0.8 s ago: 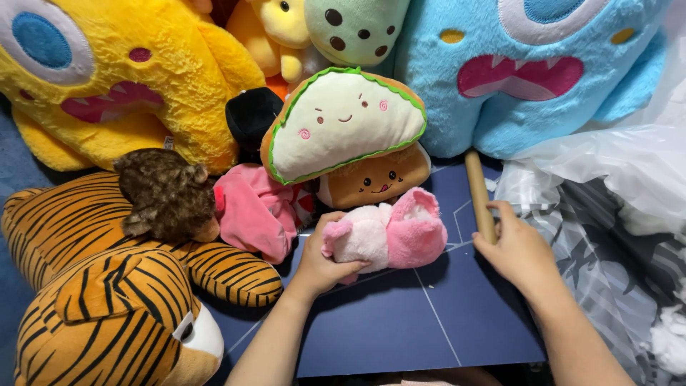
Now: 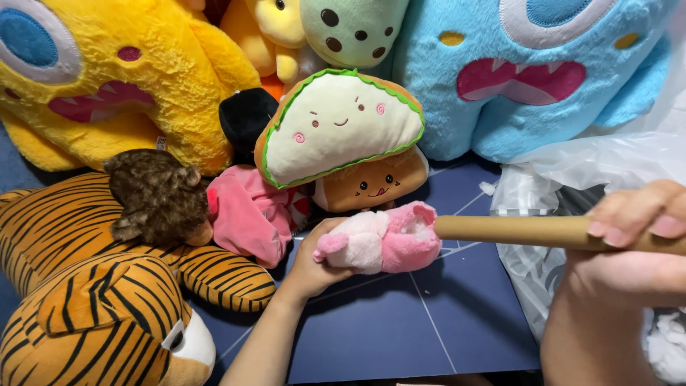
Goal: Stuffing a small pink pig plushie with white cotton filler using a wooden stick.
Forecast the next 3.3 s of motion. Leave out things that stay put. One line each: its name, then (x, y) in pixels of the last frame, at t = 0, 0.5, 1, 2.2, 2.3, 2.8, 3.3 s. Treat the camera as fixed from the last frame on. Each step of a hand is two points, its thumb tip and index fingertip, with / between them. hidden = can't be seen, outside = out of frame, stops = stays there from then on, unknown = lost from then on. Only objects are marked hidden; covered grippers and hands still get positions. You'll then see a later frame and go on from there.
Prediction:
small pink pig plushie: (381, 240) (382, 243) (377, 236) (370, 251) (370, 251) (381, 263) (368, 247)
wooden stick: (568, 233) (474, 224) (484, 208) (456, 257) (454, 258) (462, 276) (524, 287)
left hand: (362, 271)/(352, 222) (364, 268)/(357, 225) (356, 261)/(348, 220) (340, 243)/(341, 224) (340, 246)/(342, 224) (365, 274)/(357, 234) (349, 255)/(344, 228)
right hand: outside/(661, 226) (501, 214)/(524, 198) (544, 175)/(545, 184) (485, 248)/(472, 250) (481, 249)/(470, 252) (471, 276)/(456, 272) (567, 302)/(546, 283)

